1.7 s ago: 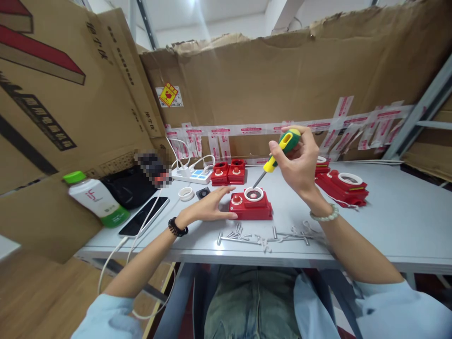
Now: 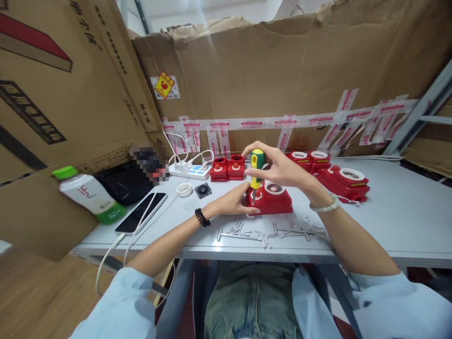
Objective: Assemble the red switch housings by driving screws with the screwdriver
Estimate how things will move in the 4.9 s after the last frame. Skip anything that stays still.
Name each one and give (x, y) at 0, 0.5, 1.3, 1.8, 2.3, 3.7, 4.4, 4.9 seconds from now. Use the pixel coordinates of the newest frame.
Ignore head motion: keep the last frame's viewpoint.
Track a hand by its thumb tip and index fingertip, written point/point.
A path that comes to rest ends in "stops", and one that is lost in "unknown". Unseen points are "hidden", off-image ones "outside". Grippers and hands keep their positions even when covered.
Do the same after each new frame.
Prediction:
left hand: (261, 212)/(258, 192) (259, 196)/(257, 199) (264, 197)/(259, 198) (266, 196)/(255, 194) (265, 196)/(257, 192) (258, 204)/(254, 205) (261, 202)/(252, 202) (264, 200)/(257, 194)
right hand: (246, 172)/(244, 159) (245, 170)/(242, 159) (249, 170)/(247, 161) (246, 164)/(249, 155) (246, 165)/(249, 156) (249, 164)/(250, 154) (246, 170)/(253, 154) (247, 171)/(250, 163)

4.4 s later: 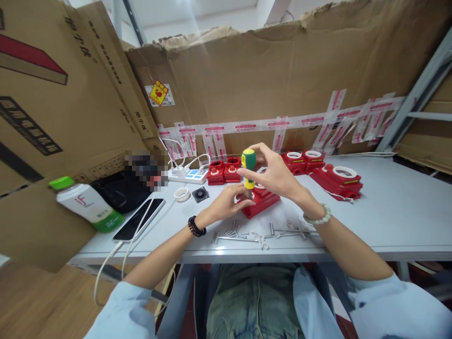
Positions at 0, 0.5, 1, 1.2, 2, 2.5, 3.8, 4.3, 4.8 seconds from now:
green and yellow screwdriver: (249, 171) (249, 173) (253, 170) (253, 170) (260, 162) (262, 164) (241, 166) (234, 165) (235, 166)
left hand: (257, 203)/(249, 203) (259, 201)/(253, 196) (257, 204)/(249, 203) (255, 205)/(250, 204) (252, 197)/(246, 198) (252, 227)/(250, 229) (257, 210)/(245, 198) (257, 210)/(247, 197) (244, 184)/(246, 186)
right hand: (239, 172)/(246, 157) (241, 173)/(243, 166) (240, 168)/(251, 165) (241, 167)/(249, 163) (248, 154)/(255, 141) (250, 154)/(257, 143) (230, 159)/(238, 152) (226, 161)/(228, 150) (231, 165)/(225, 152)

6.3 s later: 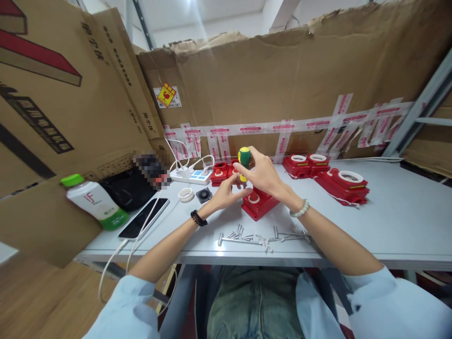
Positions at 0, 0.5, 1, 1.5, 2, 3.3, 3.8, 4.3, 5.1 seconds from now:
green and yellow screwdriver: (244, 168) (245, 166) (272, 153) (294, 150) (287, 167) (291, 185) (253, 177) (205, 179) (305, 175)
red switch housing cover: (259, 199) (259, 199) (259, 199) (264, 193) (258, 195) (260, 183) (194, 141) (189, 142) (291, 155)
white plastic ring: (265, 186) (265, 186) (265, 186) (266, 184) (262, 185) (260, 172) (183, 137) (178, 137) (287, 143)
left hand: (250, 192)/(245, 188) (250, 193)/(242, 195) (256, 235)/(251, 233) (269, 213)/(259, 182) (255, 211)/(257, 179) (261, 196)/(264, 173) (208, 155)/(194, 142) (204, 154)/(185, 139) (269, 199)/(263, 186)
right hand: (235, 164)/(243, 162) (237, 161)/(241, 154) (263, 144)/(267, 134) (280, 144)/(283, 139) (269, 170)/(275, 169) (267, 167)/(268, 169) (240, 188)/(240, 184) (200, 191)/(201, 187) (290, 146)/(294, 150)

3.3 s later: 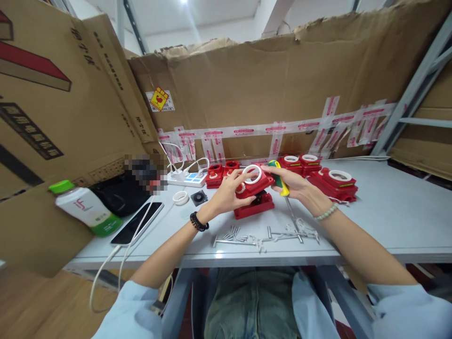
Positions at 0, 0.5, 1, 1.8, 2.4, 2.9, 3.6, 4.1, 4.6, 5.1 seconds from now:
green and yellow screwdriver: (282, 185) (246, 178) (200, 182) (296, 175) (287, 181) (285, 193) (265, 182) (276, 173) (275, 173) (279, 174)
red switch housing cover: (253, 184) (187, 144) (182, 146) (282, 156) (267, 167) (264, 186) (250, 183) (260, 173) stops
white plastic ring: (252, 173) (175, 140) (169, 141) (277, 145) (261, 157) (255, 174) (240, 182) (249, 175) (247, 176) (225, 165)
black plate with red button: (259, 197) (259, 197) (259, 197) (255, 191) (204, 195) stops
left hand: (255, 197)/(257, 174) (201, 157)/(187, 145) (197, 157)/(177, 142) (262, 199)/(257, 186) (210, 196)/(209, 184) (258, 180)/(260, 162) (240, 165)/(233, 194) (251, 186)/(253, 165) (252, 190)/(253, 164) (223, 161)/(229, 167)
right hand: (259, 168)/(260, 170) (233, 189)/(233, 185) (195, 194)/(195, 189) (280, 147)/(285, 151) (262, 161)/(268, 154) (262, 166)/(262, 176) (253, 191)/(246, 165) (253, 187)/(260, 156) (251, 188)/(258, 156) (255, 185)/(262, 152)

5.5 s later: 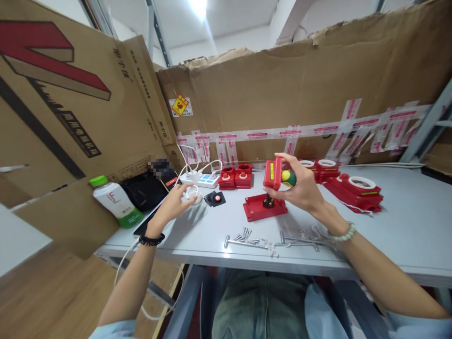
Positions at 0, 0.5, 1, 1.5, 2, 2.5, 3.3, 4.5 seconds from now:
green and yellow screwdriver: (289, 178) (290, 178) (299, 170) (295, 181) (296, 183) (305, 173) (349, 186) (291, 193)
red switch housing cover: (273, 173) (274, 174) (263, 180) (266, 199) (267, 192) (261, 172) stops
red housing base plate: (265, 207) (265, 207) (265, 207) (270, 210) (270, 202) (263, 182) (259, 184) (259, 184)
red switch housing with white ring: (355, 192) (355, 192) (355, 192) (355, 192) (355, 192) (355, 192) (331, 198) (250, 189)
white string: (355, 209) (355, 209) (355, 209) (355, 209) (355, 209) (343, 212) (331, 214) (252, 213)
left hand: (197, 195)/(195, 185) (213, 193)/(213, 179) (263, 195)/(259, 171) (264, 215)/(263, 188) (267, 208)/(264, 182) (272, 179)/(259, 168) (247, 194)/(243, 180) (257, 205)/(255, 176)
right hand: (266, 187)/(274, 155) (265, 186)/(275, 155) (277, 174)/(288, 153) (280, 193)/(280, 178) (284, 193)/(282, 180) (294, 178)/(295, 170) (330, 198)/(339, 188) (275, 197)/(278, 201)

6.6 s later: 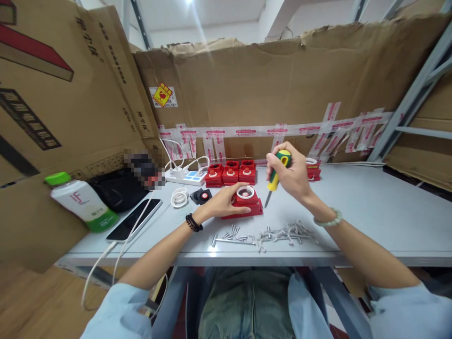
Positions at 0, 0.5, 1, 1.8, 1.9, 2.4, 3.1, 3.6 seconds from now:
green and yellow screwdriver: (276, 173) (268, 172) (263, 171) (262, 174) (263, 173) (259, 172) (262, 171) (267, 172)
left hand: (251, 211)/(251, 186) (251, 212)/(252, 186) (251, 212)/(251, 186) (267, 192)/(264, 194) (267, 193)/(261, 193) (269, 194)/(261, 189) (269, 191)/(261, 186) (263, 206)/(258, 201)
right hand: (267, 155)/(275, 158) (260, 154)/(268, 159) (253, 155)/(258, 154) (254, 167)/(253, 160) (251, 165)/(252, 158) (251, 166)/(252, 159) (252, 163)/(256, 155) (256, 159)/(260, 155)

